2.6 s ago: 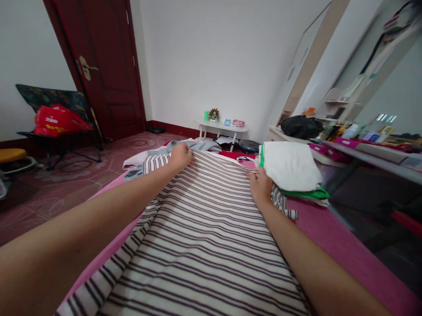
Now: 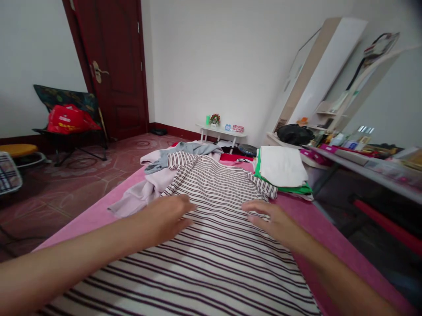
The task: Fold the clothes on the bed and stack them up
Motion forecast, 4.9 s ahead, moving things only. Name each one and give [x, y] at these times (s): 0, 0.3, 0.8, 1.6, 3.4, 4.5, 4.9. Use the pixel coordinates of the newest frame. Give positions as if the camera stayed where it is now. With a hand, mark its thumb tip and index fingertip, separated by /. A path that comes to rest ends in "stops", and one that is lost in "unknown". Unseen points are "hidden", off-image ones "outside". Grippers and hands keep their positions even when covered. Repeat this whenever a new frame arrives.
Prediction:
black and white striped shirt: [211, 228] [211, 228] [211, 228] [207, 196] [227, 208] [228, 216] [231, 223]
left hand: [189, 220]/[194, 212] [220, 214]/[221, 197] [218, 213]/[219, 197] [180, 161]/[169, 166] [226, 264]/[220, 271] [224, 191]/[226, 184] [224, 192]/[226, 185]
right hand: [248, 218]/[242, 211] [253, 197]/[253, 188] [226, 178]/[229, 174] [235, 174]/[233, 174] [230, 169]/[231, 169] [223, 176]/[224, 171] [262, 186]/[260, 184]

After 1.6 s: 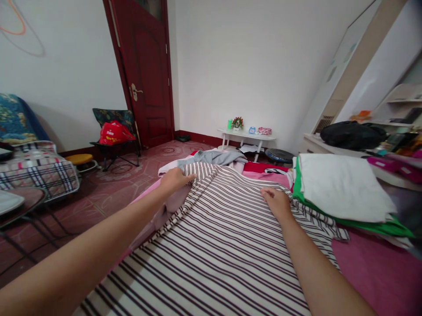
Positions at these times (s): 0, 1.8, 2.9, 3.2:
black and white striped shirt: [224, 237] [255, 253] [255, 259] [260, 268]
left hand: [195, 176]/[183, 182] outside [249, 219]/[251, 207] [249, 221]/[251, 208]
right hand: [264, 193]/[260, 192] [257, 187]/[258, 186] [247, 195]/[249, 187] [307, 216]/[304, 211]

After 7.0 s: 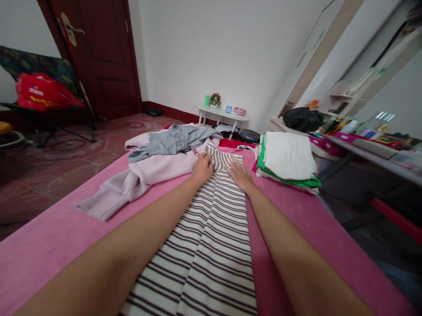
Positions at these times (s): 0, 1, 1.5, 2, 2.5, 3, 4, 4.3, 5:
black and white striped shirt: [211, 228] [205, 249] [213, 214] [217, 198] [219, 195] [220, 195] [221, 179] [225, 181] [230, 174]
left hand: [211, 164]/[214, 155] [136, 277]/[171, 275] unknown
right hand: [228, 168]/[231, 161] outside/[234, 294] unknown

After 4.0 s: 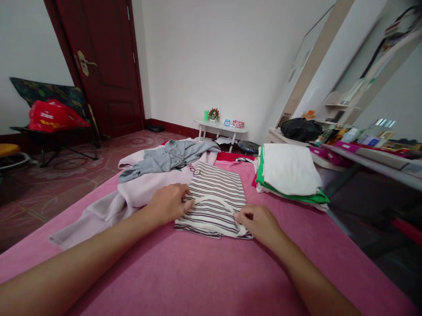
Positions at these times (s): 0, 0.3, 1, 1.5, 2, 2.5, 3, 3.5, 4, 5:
black and white striped shirt: [214, 200] [219, 202] [223, 194] [292, 146] [290, 159] [288, 169] [283, 170] [290, 171] stops
left hand: [192, 201]/[189, 200] [204, 207]/[199, 204] [229, 246]/[247, 235] [224, 232]/[240, 222] [221, 228]/[236, 209] [221, 228]/[236, 209] [222, 228]/[237, 212] [220, 228]/[234, 219] [213, 228]/[221, 229] unknown
right hand: [237, 212]/[242, 224] [239, 209]/[244, 209] [223, 190]/[220, 189] [294, 143]/[299, 136] unknown

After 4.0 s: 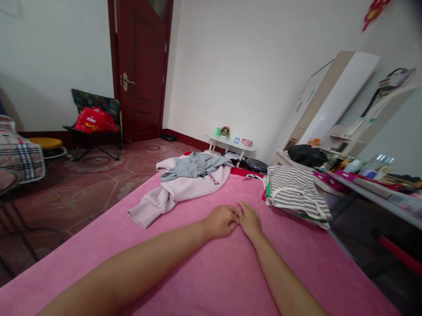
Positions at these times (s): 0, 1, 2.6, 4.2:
gray long-sleeved shirt: [196, 165] hidden [243, 213] [206, 222]
right hand: [239, 209]/[238, 203] [243, 208]/[239, 206] [295, 192]/[303, 188] [235, 222]/[241, 207]

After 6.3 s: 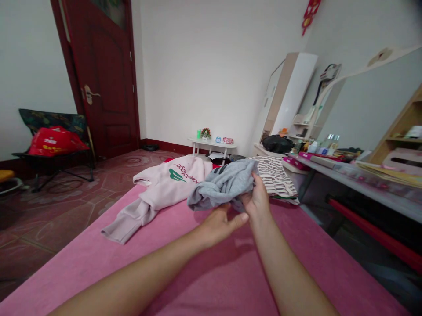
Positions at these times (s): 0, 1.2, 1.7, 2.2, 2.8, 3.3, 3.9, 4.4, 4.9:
gray long-sleeved shirt: [224, 184] [212, 195] [205, 205] [212, 198] [216, 190] [197, 187] [194, 191] [192, 191] hidden
left hand: [249, 218]/[244, 209] [157, 160]/[155, 159] [189, 197]/[181, 185] [199, 196]/[190, 178] [176, 211]/[173, 206] [171, 165]/[163, 155] [212, 206]/[204, 214] [213, 204]/[207, 210] unknown
right hand: [249, 171]/[244, 172] [286, 178]/[292, 177] [231, 207]/[244, 191] [247, 179]/[248, 177] [260, 165]/[260, 158] [242, 178]/[258, 165] [211, 215]/[213, 209] [203, 212]/[206, 202] [245, 190]/[247, 179]

